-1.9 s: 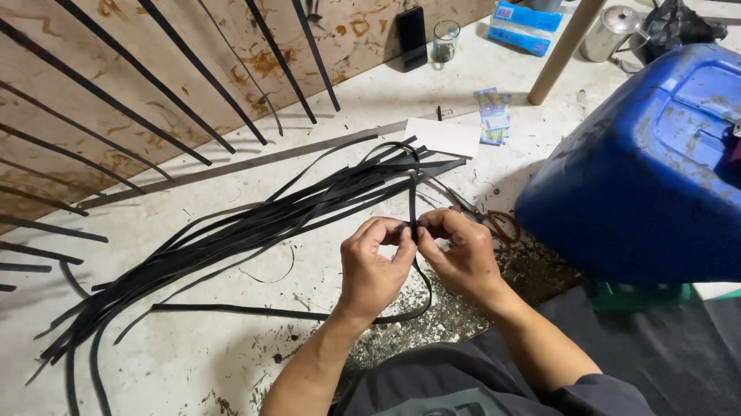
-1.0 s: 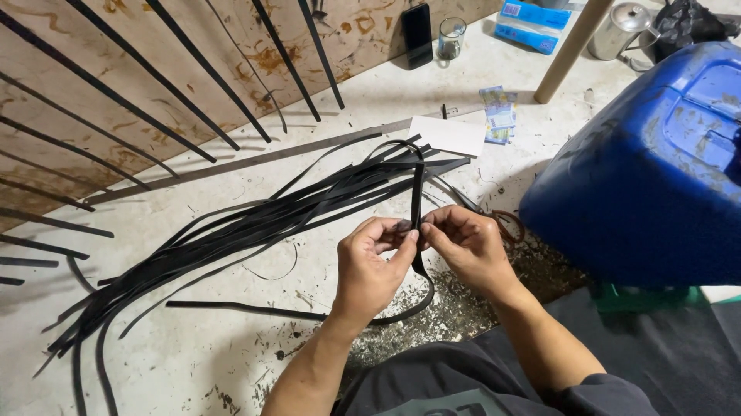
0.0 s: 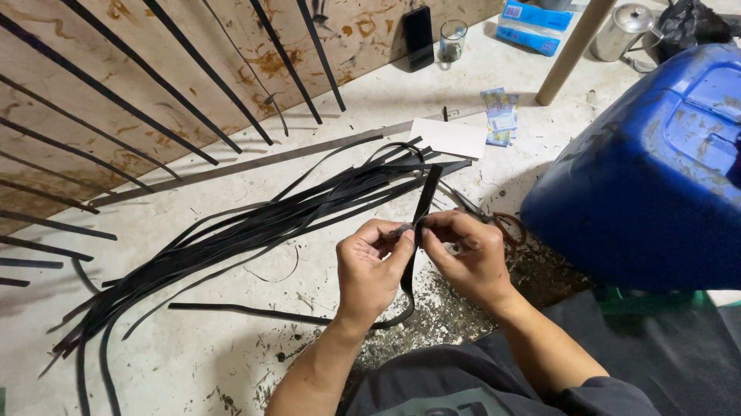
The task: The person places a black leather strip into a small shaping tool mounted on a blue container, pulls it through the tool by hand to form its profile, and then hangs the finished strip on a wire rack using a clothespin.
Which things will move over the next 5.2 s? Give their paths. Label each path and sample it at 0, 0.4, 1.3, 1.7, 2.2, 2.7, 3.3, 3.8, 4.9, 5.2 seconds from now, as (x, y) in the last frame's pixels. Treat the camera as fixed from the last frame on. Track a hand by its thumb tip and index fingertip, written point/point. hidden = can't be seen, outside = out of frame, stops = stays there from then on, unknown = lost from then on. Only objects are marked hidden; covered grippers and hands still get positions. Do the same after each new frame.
long black leather strip: (409, 307) (405, 312) (409, 309) (405, 315) (407, 312) (405, 313) (408, 311) (396, 328) (405, 317) (405, 314)
left hand: (411, 233)/(414, 232) (410, 239)/(413, 233) (414, 235)/(417, 229) (415, 241)/(418, 237) (418, 244)/(423, 240) (415, 240)/(418, 235) (430, 246)/(422, 231) (444, 249)/(441, 253) (419, 234)/(426, 251) (432, 248)/(432, 258)
right hand: (420, 231)/(421, 224) (417, 228)/(419, 227) (424, 230)/(426, 226) (425, 232)/(424, 232) (427, 232)/(433, 232) (445, 268)/(447, 296) (431, 242)/(434, 236) (435, 229)/(438, 237) (434, 223)/(436, 238) (426, 231)/(431, 244)

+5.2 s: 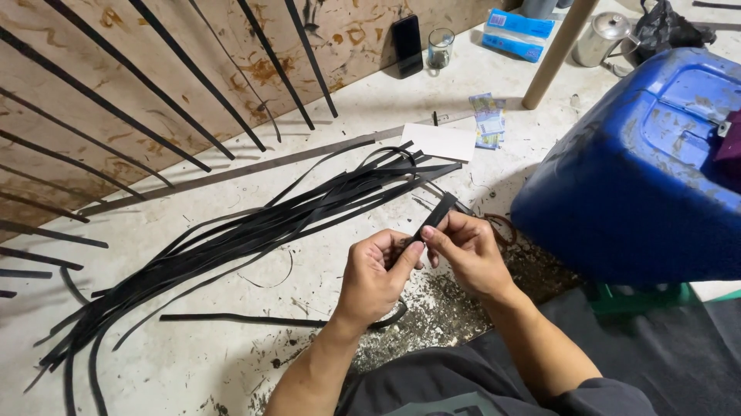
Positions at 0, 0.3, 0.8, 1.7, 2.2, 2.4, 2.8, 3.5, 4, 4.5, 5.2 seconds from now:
long black leather strip: (402, 310) (410, 246) (425, 244) (454, 238) (457, 239) (461, 232) (457, 233) (426, 233) (430, 233) (433, 239) (434, 232)
left hand: (427, 244)/(427, 254) (434, 246)/(435, 249) (440, 251)/(436, 229) (463, 247)/(461, 244) (438, 250)/(444, 248) (443, 246)/(448, 242) (451, 240)/(454, 239) (423, 240)/(426, 242) (410, 248)/(412, 251) (427, 248)/(426, 250) (442, 242)/(441, 238)
right hand: (421, 227)/(425, 241) (427, 223)/(430, 232) (465, 216)/(465, 225) (471, 222)/(471, 225) (523, 194)/(517, 208) (514, 196)/(514, 214) (469, 224)/(474, 236) (426, 226)/(428, 235) (485, 189)/(485, 200) (436, 225)/(437, 235) (469, 220)/(508, 207)

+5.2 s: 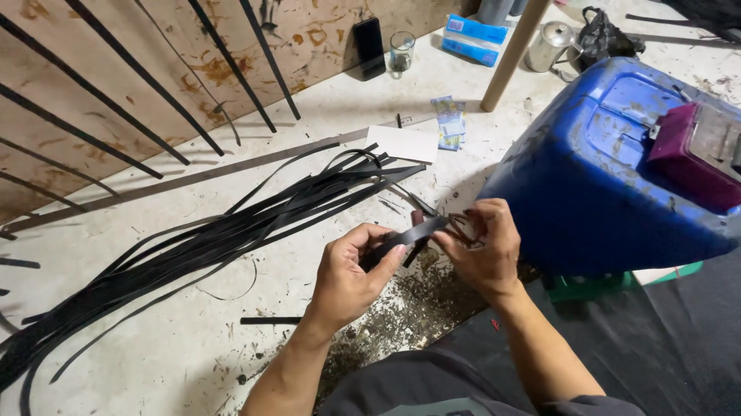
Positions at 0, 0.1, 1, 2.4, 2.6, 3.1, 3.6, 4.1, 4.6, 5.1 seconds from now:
long black leather strip: (399, 240) (406, 239) (493, 182) (720, 180) (716, 179) (712, 177) (677, 156) (569, 84) (590, 117) (585, 98)
left hand: (407, 250)/(407, 245) (412, 252)/(411, 247) (538, 183)/(527, 146) outside outside outside outside (647, 83)/(647, 86) (658, 153)/(643, 171) (689, 127)/(686, 127)
right hand: (434, 225)/(470, 212) (443, 218)/(459, 201) (537, 191)/(538, 184) outside outside (740, 143)/outside (730, 144)/(738, 129) (733, 134)/(732, 138) (713, 140)/(718, 147) (715, 144)/(724, 150)

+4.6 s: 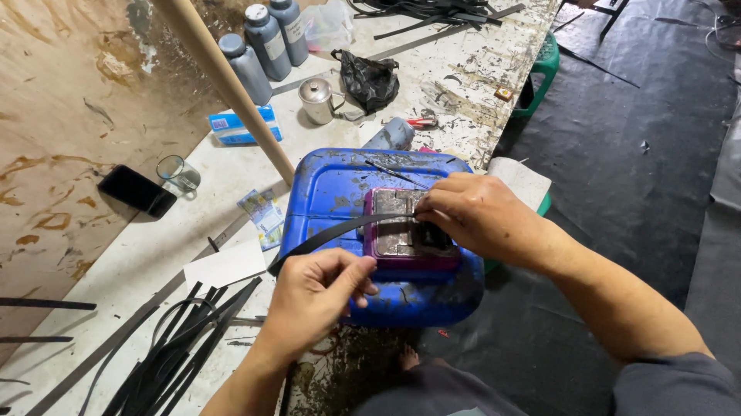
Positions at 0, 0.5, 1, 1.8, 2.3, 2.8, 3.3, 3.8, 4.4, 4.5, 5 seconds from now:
long black leather strip: (303, 247) (282, 237) (285, 234) (286, 228) (289, 228) (361, 215) (345, 220) (350, 220) (381, 218) (386, 217) (415, 214)
left hand: (372, 260)/(373, 279) (389, 215)/(389, 214) (404, 220)/(402, 213) (410, 220)/(416, 212) (409, 219)/(414, 213) (342, 217)/(349, 214) (327, 226)/(331, 220) (332, 225)/(334, 221) (364, 223)/(368, 218) (368, 220)/(371, 219) (400, 217)/(401, 210)
right hand: (418, 214)/(426, 216) (423, 215)/(433, 215) (439, 217)/(449, 216) (465, 214)/(477, 217) (442, 212)/(452, 215) (429, 209)/(442, 211) (417, 213)/(422, 211) (419, 213)/(426, 210) (451, 215)/(459, 215) (457, 216)/(466, 215) (487, 216)/(493, 217)

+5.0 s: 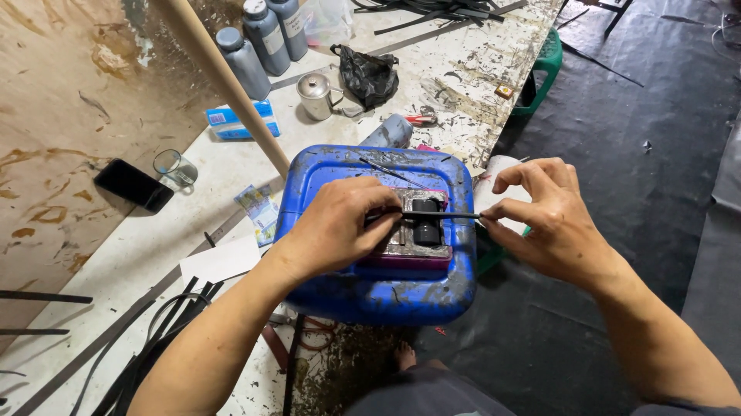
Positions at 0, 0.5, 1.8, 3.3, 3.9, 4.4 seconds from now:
long black leather strip: (411, 215) (280, 242) (286, 236) (428, 219) stops
left hand: (395, 218)/(397, 211) (412, 220)/(413, 214) stops
right hand: (483, 218)/(489, 218) (462, 217)/(458, 211) (431, 216)/(436, 215) (441, 221)/(447, 219) (468, 228)/(474, 229) (468, 222)/(475, 224)

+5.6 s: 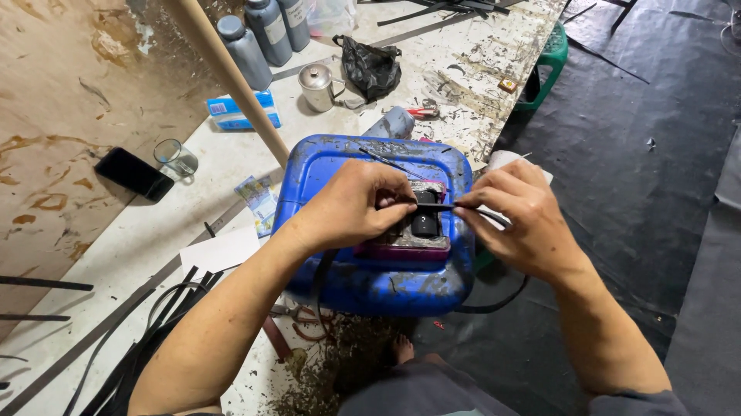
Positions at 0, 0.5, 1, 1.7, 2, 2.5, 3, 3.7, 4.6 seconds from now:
right hand: (454, 206)/(458, 207) (448, 209)/(454, 208) (449, 207)/(453, 208) (437, 207)/(448, 211) (446, 208)/(454, 209) (449, 208)/(455, 207) (452, 204)/(458, 207) (440, 206)/(451, 212) (433, 202)/(438, 204)

